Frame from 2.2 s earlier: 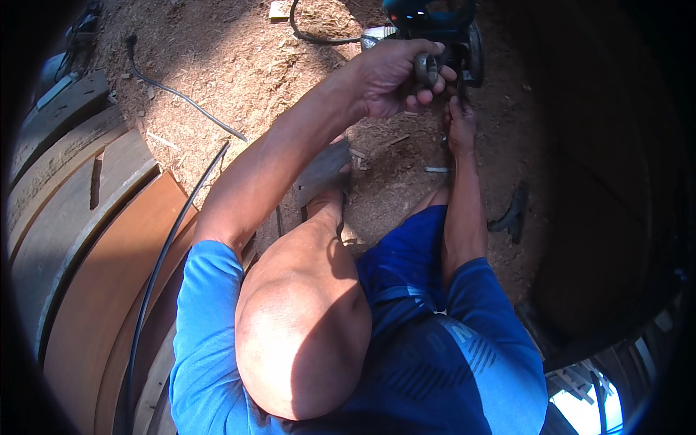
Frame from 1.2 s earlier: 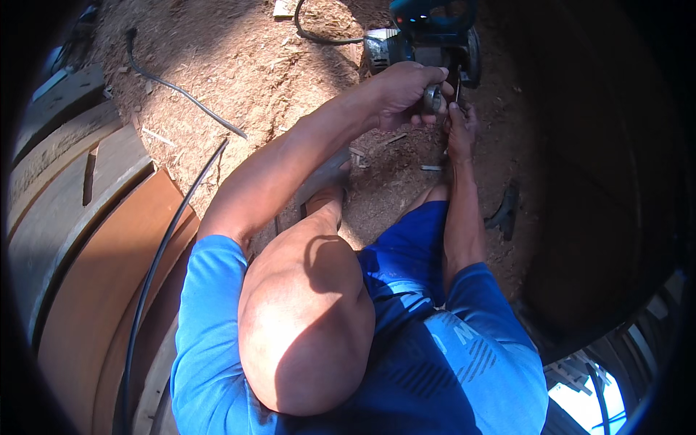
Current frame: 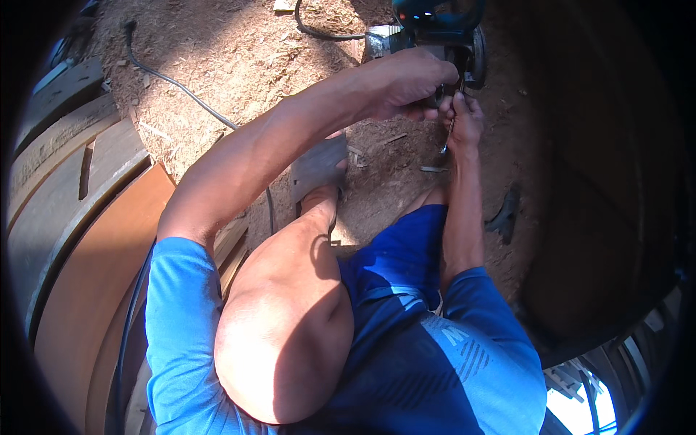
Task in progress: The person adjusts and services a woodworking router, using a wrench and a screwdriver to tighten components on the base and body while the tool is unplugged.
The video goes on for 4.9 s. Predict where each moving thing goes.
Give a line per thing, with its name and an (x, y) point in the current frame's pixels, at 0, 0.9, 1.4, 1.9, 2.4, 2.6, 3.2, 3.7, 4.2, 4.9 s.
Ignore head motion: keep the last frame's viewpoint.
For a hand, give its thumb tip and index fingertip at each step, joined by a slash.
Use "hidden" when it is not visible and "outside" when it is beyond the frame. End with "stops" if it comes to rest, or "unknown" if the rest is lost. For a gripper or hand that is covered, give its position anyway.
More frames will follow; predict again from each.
large steel combination wrench: (440, 85) (440, 103) (441, 104) (440, 100) (440, 101) (438, 101) (426, 110) (431, 103) (439, 92) (440, 97)
slim steel combination wrench: (455, 113) (451, 103) (449, 107) (449, 106) (449, 107) (445, 109) (431, 81) (435, 116) (453, 142) (455, 110)
left hand: (457, 77)/(452, 93) (434, 141)/(438, 112) (438, 132)/(442, 124) (438, 136)/(434, 140) (432, 142)/(435, 139) (431, 141)/(435, 137) (424, 138)/(422, 135) (431, 144)/(434, 138) (445, 78)/(453, 100) (448, 109)/(445, 122)
right hand: (455, 93)/(452, 95) (454, 95)/(445, 95) (447, 100)/(443, 101) (446, 102)/(440, 94) (444, 106)/(441, 101) (443, 106)/(442, 103) (445, 58)/(443, 59) (438, 114)/(427, 108) (450, 151)/(442, 146) (455, 105)/(442, 101)

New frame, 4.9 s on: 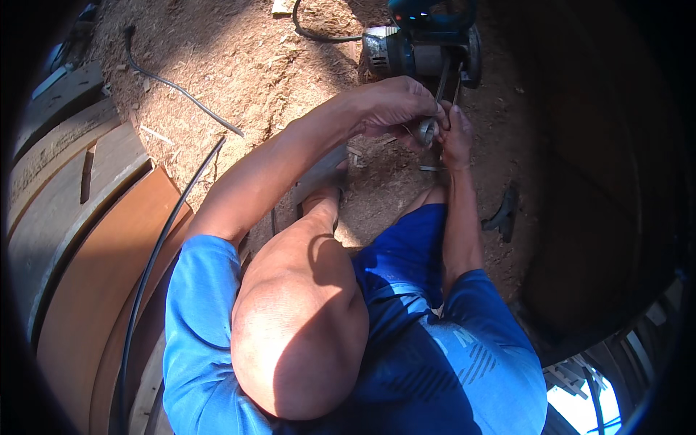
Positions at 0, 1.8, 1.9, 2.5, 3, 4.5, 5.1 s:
large steel combination wrench: (438, 98) (435, 73) (436, 76) (435, 65) (433, 67) (432, 54) (431, 58)
slim steel combination wrench: (454, 111) (458, 111) (461, 111) (456, 103) (460, 93) (452, 115) (452, 108)
left hand: (447, 110)/(444, 122) (445, 58)/(448, 80) (445, 63)/(448, 89) (439, 46)/(448, 75) (439, 49)/(446, 75) (451, 62)/(447, 49) (447, 65)/(443, 53)
right hand: (454, 106)/(440, 103) (455, 93)/(444, 90) (455, 92)/(441, 91) (451, 98)/(445, 94) (450, 91)/(453, 85) (448, 108)/(446, 102) (446, 92)/(442, 87)

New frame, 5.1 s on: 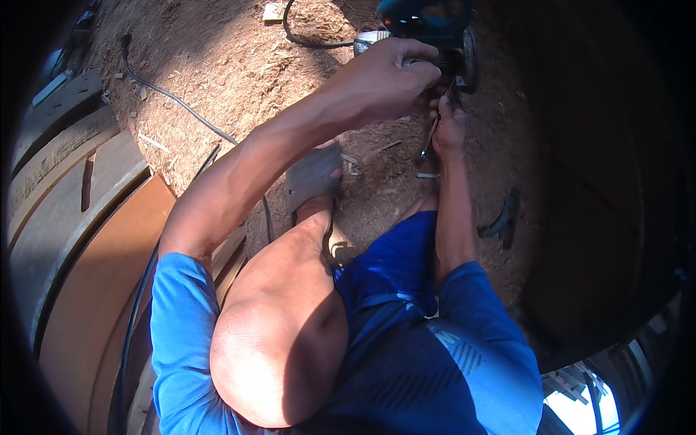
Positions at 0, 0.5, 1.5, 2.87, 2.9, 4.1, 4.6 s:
large steel combination wrench: (418, 64) (423, 109) (424, 108) (436, 110) (436, 110) (413, 68) (409, 62)
slim steel combination wrench: (438, 117) (420, 168) (420, 168) (438, 110) (438, 109) (418, 160) (448, 126)
left hand: (434, 72)/(432, 58) (429, 122)/(431, 86) (418, 142)/(419, 152) (426, 148)/(429, 139) (425, 148)/(429, 138) (433, 70)/(437, 60) (429, 63)/(432, 62)
right hand: (441, 97)/(437, 92) (472, 60)/(468, 54) (453, 162)/(452, 147) (440, 120)/(437, 109) (440, 120)/(437, 110) (422, 175)/(417, 172) (440, 134)/(434, 146)

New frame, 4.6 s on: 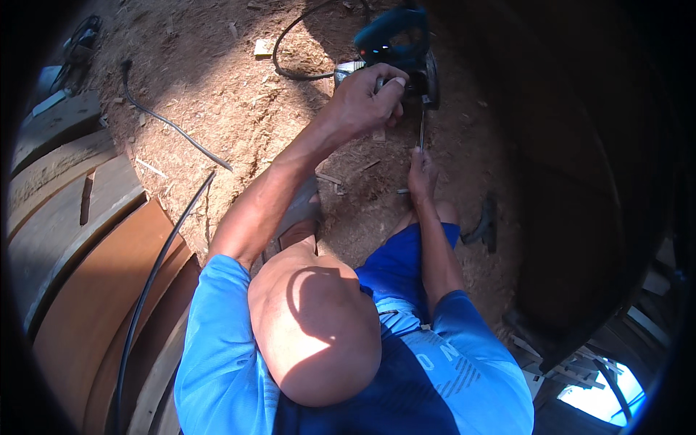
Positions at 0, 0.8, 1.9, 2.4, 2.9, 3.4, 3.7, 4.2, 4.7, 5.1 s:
large steel combination wrench: (384, 84) (384, 88) (386, 88) (384, 90) (397, 88) (388, 107) (394, 105) (388, 83) (393, 87) (388, 91)
left hand: (400, 82)/(403, 82) (399, 85)/(398, 83) (399, 86)/(401, 82) (395, 88)/(397, 82) (421, 87)/(416, 84) (402, 108)/(405, 92) (409, 116)/(403, 89) (405, 100)/(397, 83) (404, 101)/(396, 72) (399, 101)/(397, 76)
right hand: (416, 150)/(411, 162) (414, 145)/(414, 145) (410, 133)/(409, 125) (409, 137)/(408, 128) (410, 133)/(406, 125) (413, 129)/(407, 124) (413, 133)/(409, 126) (417, 134)/(413, 128) (416, 126)/(414, 118) (417, 121)/(412, 115)

